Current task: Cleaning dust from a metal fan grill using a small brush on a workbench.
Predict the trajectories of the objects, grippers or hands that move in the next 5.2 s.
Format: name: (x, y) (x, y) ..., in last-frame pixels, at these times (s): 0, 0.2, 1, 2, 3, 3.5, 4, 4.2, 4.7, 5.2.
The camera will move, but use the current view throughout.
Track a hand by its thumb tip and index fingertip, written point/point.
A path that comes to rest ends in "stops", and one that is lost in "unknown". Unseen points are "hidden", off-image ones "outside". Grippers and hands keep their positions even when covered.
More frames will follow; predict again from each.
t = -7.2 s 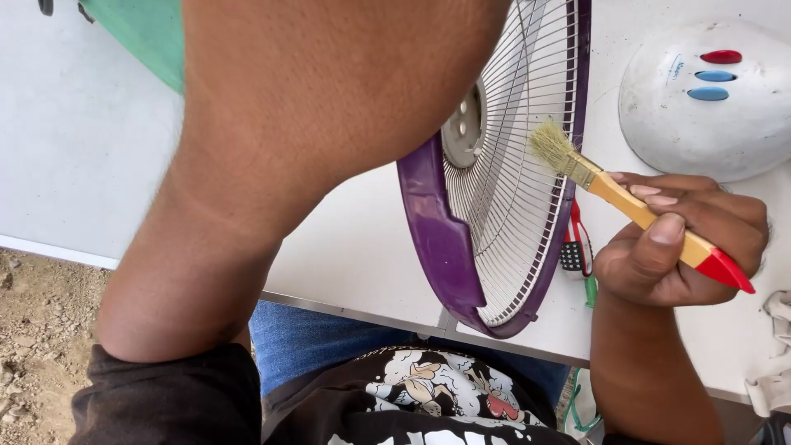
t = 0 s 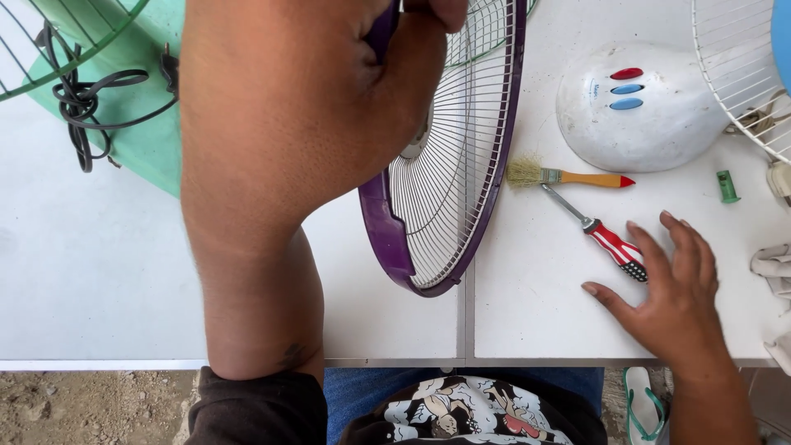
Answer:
white fan grill with purple rim: hidden (437, 132) (451, 233) (503, 230) (554, 118) (516, 87) outside outside (604, 162) (626, 146)
screwdriver with stars-and-stripes handle: (601, 234) (604, 239) (571, 180) hidden (631, 153) (532, 229) (531, 238) (531, 242) (537, 265) (542, 276)
right hand: (592, 291)/(630, 229) (611, 267)/(628, 242) (563, 219)/(635, 148) (568, 71)/(576, 38) (609, 89)/(641, 61) (546, 188)/(554, 161) (525, 198)/(539, 169) (515, 201)/(526, 171) (494, 213)/(517, 196) (629, 210)/(650, 246)

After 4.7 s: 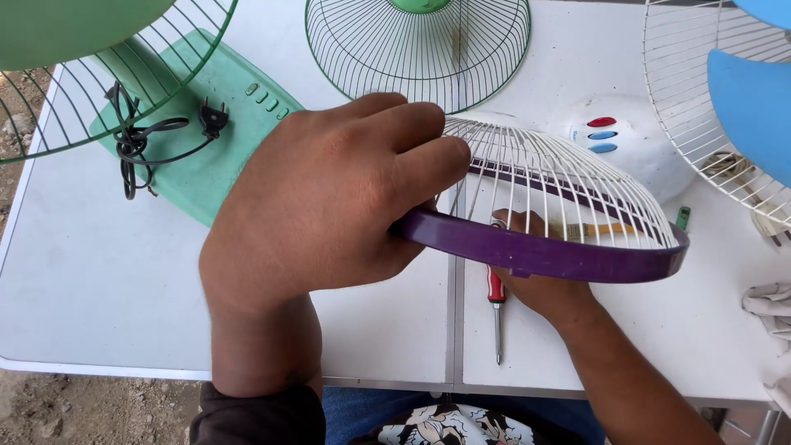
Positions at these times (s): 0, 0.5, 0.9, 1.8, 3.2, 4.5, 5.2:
white fan grill with purple rim: (531, 198) (544, 185) (535, 119) (452, 251) stops
small wooden brush with red tip: (587, 231) (587, 231) (585, 261) (780, 305) (615, 232) (428, 260) (416, 285)
screwdriver with stars-and-stripes handle: (496, 287) (500, 309) stops
left hand: (415, 188)/(416, 185) (469, 175)/(463, 152) (436, 98)/(409, 72) (402, 356)/(392, 357) (398, 332)/(387, 344) (405, 339)/(397, 339) (403, 334)/(397, 340)
right hand: (479, 245)/(502, 230) (613, 246)/(638, 281) (592, 242)/(621, 249) (780, 298)/(771, 293) (583, 274)/(570, 253) (446, 230)/(432, 226) (444, 264)/(428, 263)

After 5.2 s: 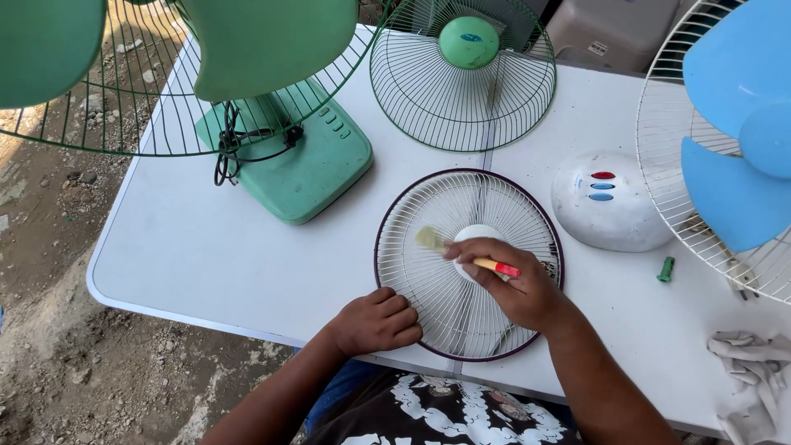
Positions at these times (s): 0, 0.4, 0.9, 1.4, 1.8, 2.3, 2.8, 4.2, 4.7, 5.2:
white fan grill with purple rim: (470, 265) (468, 258) (466, 257) (468, 255) (467, 254) stops
small wooden brush with red tip: (468, 255) (535, 283) (575, 292) (589, 293) (589, 271) (565, 237) (535, 233) (528, 241) (525, 237) (540, 261)
left hand: (420, 323)/(415, 327) (419, 321)/(412, 324) (418, 316)/(409, 324) (418, 314)/(407, 323) (417, 314)/(408, 323) (417, 312)/(406, 322) (416, 311)/(407, 321) (415, 307)/(408, 318) stops
right hand: (466, 265)/(454, 263) (523, 294)/(513, 287) (572, 300)/(571, 287) (581, 297)/(582, 278) (577, 272)/(586, 260) (553, 236)/(562, 216) (533, 227)/(534, 199) (523, 247)/(521, 217) (519, 245)/(515, 220) (544, 258)/(535, 227)

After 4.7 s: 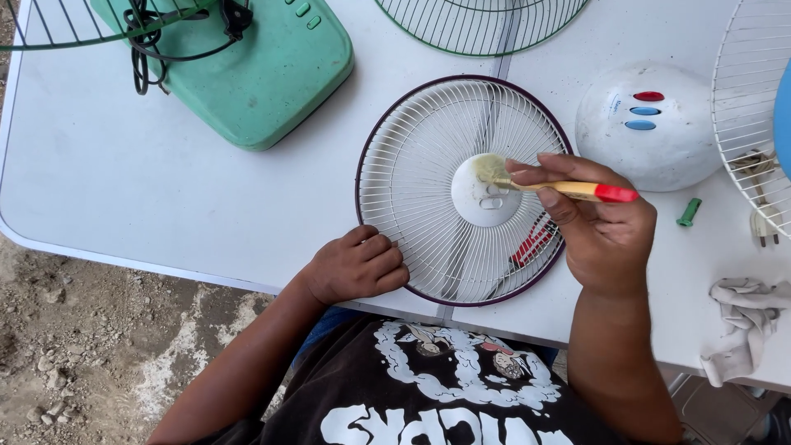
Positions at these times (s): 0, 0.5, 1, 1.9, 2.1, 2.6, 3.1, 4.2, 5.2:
small wooden brush with red tip: (556, 187) (568, 217) (600, 234) (604, 277) (594, 296) (579, 319) (585, 312) (582, 308) (605, 160)
right hand: (546, 196)/(545, 161) (575, 214)/(567, 169) (584, 232)/(594, 216) (600, 285)/(610, 278) (582, 305)/(591, 288) (575, 325)/(577, 306) (581, 314)/(579, 293) (578, 315)/(576, 291) (593, 152)/(596, 146)

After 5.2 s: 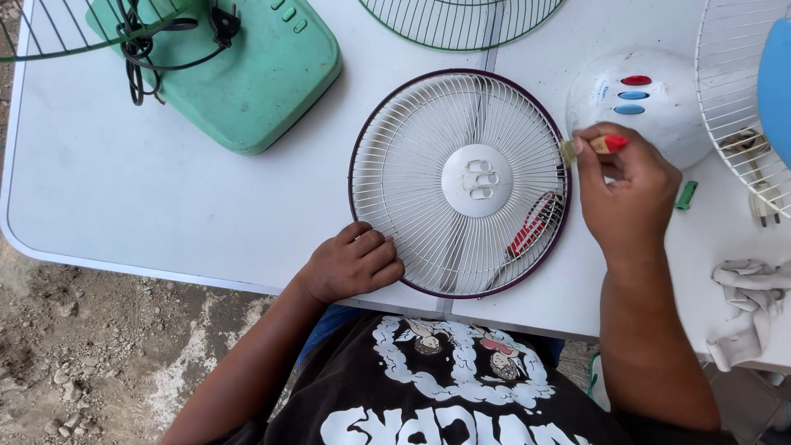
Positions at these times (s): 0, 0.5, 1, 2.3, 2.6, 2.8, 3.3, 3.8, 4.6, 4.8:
small wooden brush with red tip: (592, 147) (456, 60) (370, 171) (463, 274) (393, 185) (405, 122) (575, 156) (575, 153) (510, 146) (477, 210)
left hand: (398, 250)/(392, 262) (396, 249)/(391, 260) (404, 255)/(396, 260) (395, 249)/(394, 254) (389, 243)/(401, 254) (403, 246)/(420, 248) (398, 239)/(425, 234) stops
right hand: (580, 140)/(583, 134) (447, 66)/(444, 60) (369, 177)/(364, 175) (454, 279)/(448, 270) (394, 191)/(388, 184) (408, 130)/(401, 120) (567, 154)/(579, 162) (571, 163)/(571, 154) (504, 173)/(495, 160) (489, 224)/(474, 217)

